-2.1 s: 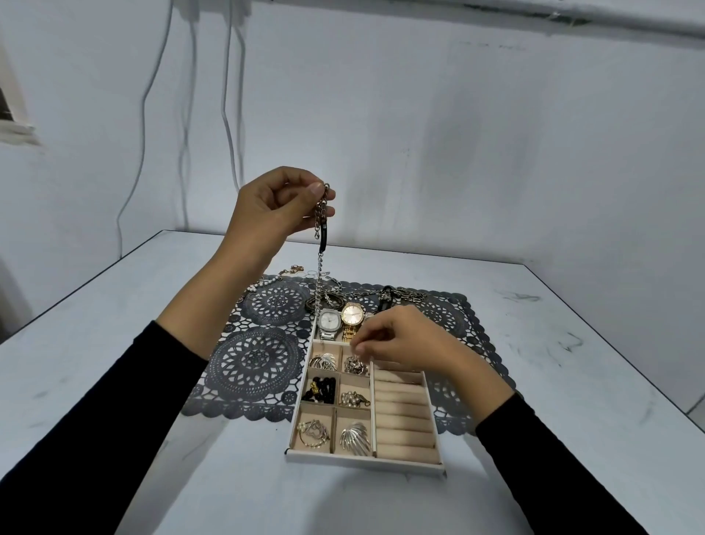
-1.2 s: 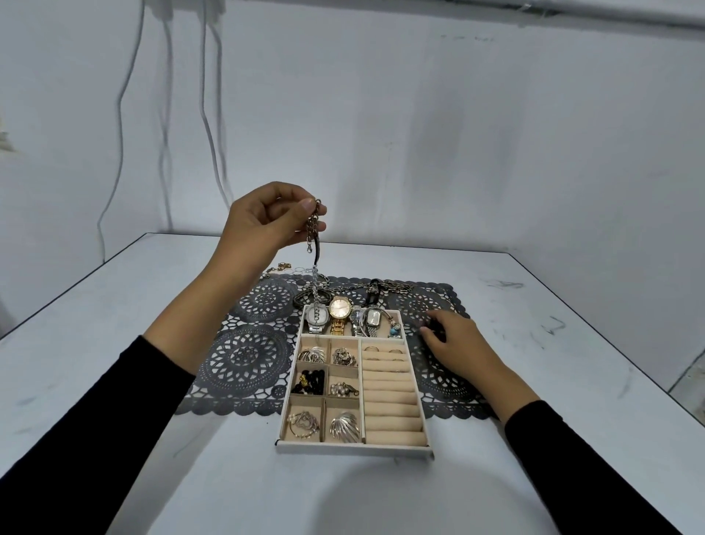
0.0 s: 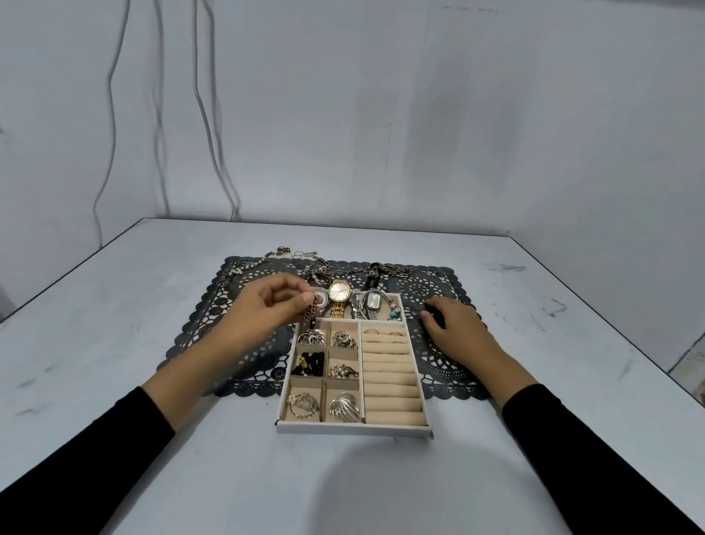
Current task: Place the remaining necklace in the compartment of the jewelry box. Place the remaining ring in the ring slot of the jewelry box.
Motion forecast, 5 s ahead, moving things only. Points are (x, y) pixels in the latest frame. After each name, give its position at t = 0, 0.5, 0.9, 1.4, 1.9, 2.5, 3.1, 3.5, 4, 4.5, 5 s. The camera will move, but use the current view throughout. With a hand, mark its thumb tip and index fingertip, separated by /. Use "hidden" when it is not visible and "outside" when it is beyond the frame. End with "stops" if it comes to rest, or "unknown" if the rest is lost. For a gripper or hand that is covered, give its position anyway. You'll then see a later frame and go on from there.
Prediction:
silver chain with dark bar: (311, 321) (317, 333) stops
left hand: (312, 301)/(313, 298) (312, 320)/(315, 316) (302, 328)/(309, 320) (316, 323)/(325, 314) (318, 326)/(328, 318) (287, 290)/(296, 278) (305, 269)/(304, 255) (298, 259)/(295, 249) (279, 257)/(283, 253) (281, 252)/(281, 253) (282, 244)/(283, 247)
right hand: (423, 309)/(427, 299) (424, 310)/(427, 299) (423, 311)/(427, 301) (423, 310)/(427, 300) (423, 311)/(427, 300) (424, 299)/(426, 286) (380, 267)/(378, 261) (372, 272)/(370, 268) (379, 256)/(377, 257) (378, 249)/(377, 251) (377, 250)/(376, 251)

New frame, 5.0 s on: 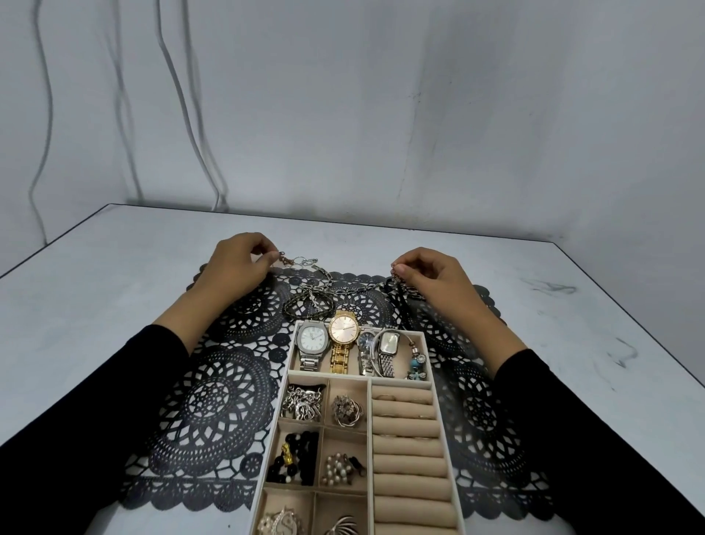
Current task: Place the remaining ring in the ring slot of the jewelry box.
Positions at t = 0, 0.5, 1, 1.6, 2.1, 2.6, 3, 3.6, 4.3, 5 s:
gold link chain necklace: (284, 260) (292, 252) (293, 250) (292, 257) (283, 320) (263, 368) (258, 375) (265, 368) (283, 378) (307, 438)
small dangling metal earring: (394, 275) (397, 266) (390, 258) (385, 265) (362, 372) outside outside outside stops
left hand: (273, 251)/(275, 254) (280, 211)/(284, 213) (282, 195)/(285, 194) (276, 176)/(279, 176) (261, 231)/(264, 233) (238, 277)/(240, 278) (233, 280)/(235, 283) (237, 271)/(239, 277) (260, 280)/(263, 284) (289, 351)/(298, 351)
right hand: (396, 267)/(394, 268) (400, 257)/(397, 251) (395, 248)/(394, 240) (392, 250)/(388, 239) (374, 373)/(363, 350) (352, 530)/(337, 500) outside/(327, 525) (337, 534)/(317, 522) (431, 390)/(417, 371) (460, 387)/(460, 362)

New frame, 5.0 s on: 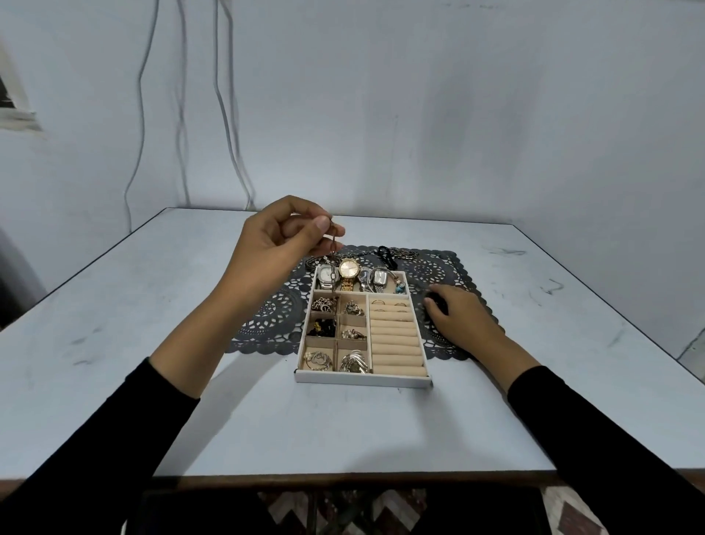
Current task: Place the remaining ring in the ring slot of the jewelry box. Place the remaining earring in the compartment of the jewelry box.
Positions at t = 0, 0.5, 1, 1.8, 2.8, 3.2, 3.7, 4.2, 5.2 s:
gold link chain necklace: (333, 271) (321, 319) (325, 347) (319, 356) stops
left hand: (324, 221)/(328, 220) (315, 265)/(319, 262) (316, 311)/(321, 307) (321, 343)/(330, 342) (299, 277)/(290, 258) (295, 260)/(277, 242) (304, 247)/(301, 240) (310, 241)/(315, 239) (314, 242)/(311, 240)
right hand: (428, 299)/(429, 288) (428, 299)/(428, 288) (428, 298)/(428, 288) (427, 299)/(427, 289) (421, 274)/(426, 259) (406, 260)/(408, 249) (388, 244)/(386, 238) (345, 235)/(339, 230) (318, 236)/(314, 236)

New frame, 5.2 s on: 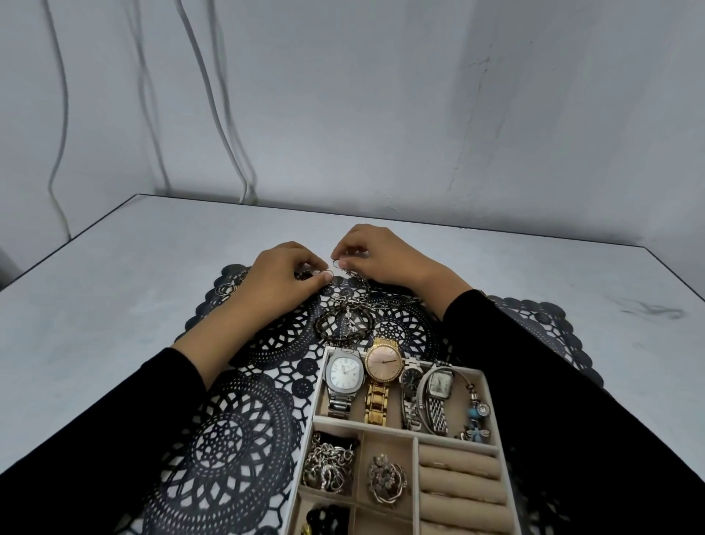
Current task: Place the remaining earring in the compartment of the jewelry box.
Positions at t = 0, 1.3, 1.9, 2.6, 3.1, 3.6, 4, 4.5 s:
thin band ring: (338, 264) (400, 272) (470, 353) outside outside outside outside outside
thin band ring: (328, 271) (334, 268) (355, 325) (408, 421) (412, 416) (411, 416) (410, 414) (419, 423)
left hand: (331, 275)/(327, 269) (331, 273)/(327, 268) (357, 351)/(349, 337) (422, 512)/(414, 470) (423, 505)/(415, 460) (423, 512)/(417, 469) (419, 510)/(412, 467) (432, 523)/(427, 489)
right hand: (338, 262)/(333, 259) (407, 276)/(407, 267) (486, 368)/(481, 343) outside outside outside outside (563, 483)/(541, 444)

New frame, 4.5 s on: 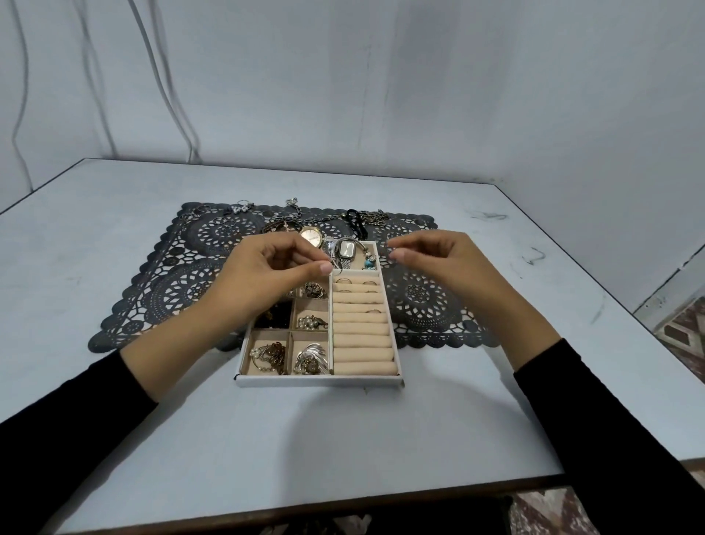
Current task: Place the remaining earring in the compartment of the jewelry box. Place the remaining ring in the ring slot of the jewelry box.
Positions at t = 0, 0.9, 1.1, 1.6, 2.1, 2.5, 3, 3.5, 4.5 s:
thin band ring: (333, 266) (349, 309) stops
pearl drop earring: (241, 206) (241, 206) (241, 206) (241, 206) (241, 206) (241, 206) (241, 206) (241, 206) (255, 201)
left hand: (329, 269)/(328, 260) (349, 309)/(349, 302) (353, 310)/(353, 303) (351, 305)/(357, 300) (349, 309)/(358, 306) (353, 303)/(355, 299) (353, 304)/(355, 299) (260, 234)/(262, 220) (252, 203)/(258, 196)
right hand: (396, 254)/(388, 243) (409, 269)/(412, 253) (408, 269)/(411, 252) (408, 269)/(411, 252) (410, 269)/(411, 255) (410, 268)/(410, 254) (409, 267)/(411, 252) (412, 235)/(412, 225) (298, 198)/(287, 193)

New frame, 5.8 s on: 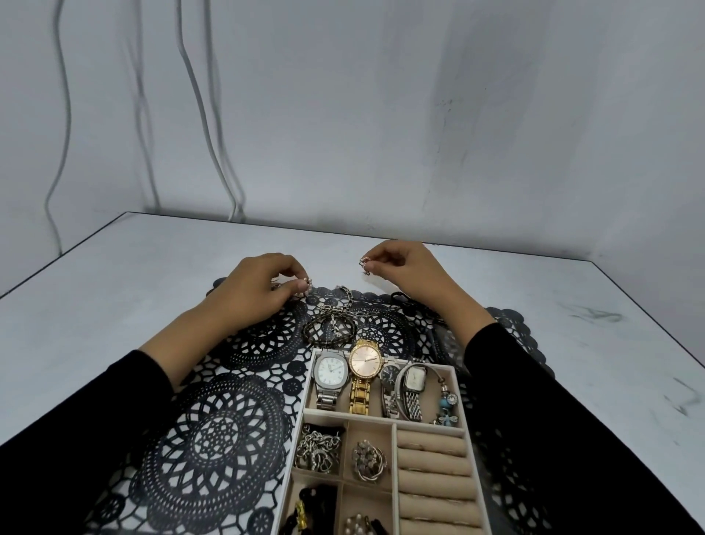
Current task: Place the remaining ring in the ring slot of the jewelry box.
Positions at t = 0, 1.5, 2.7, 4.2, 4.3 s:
pearl drop earring: (307, 286) (308, 356) (311, 522) stops
ornate openwork ring: (365, 266) (396, 458) outside outside outside
left hand: (305, 282)/(305, 283) (288, 387)/(295, 370) outside (266, 432)/(266, 386) (262, 434)/(261, 385)
right hand: (366, 266)/(363, 263) (399, 370)/(387, 355) (425, 453)/(403, 414) (425, 448)/(409, 429) (426, 458)/(408, 429)

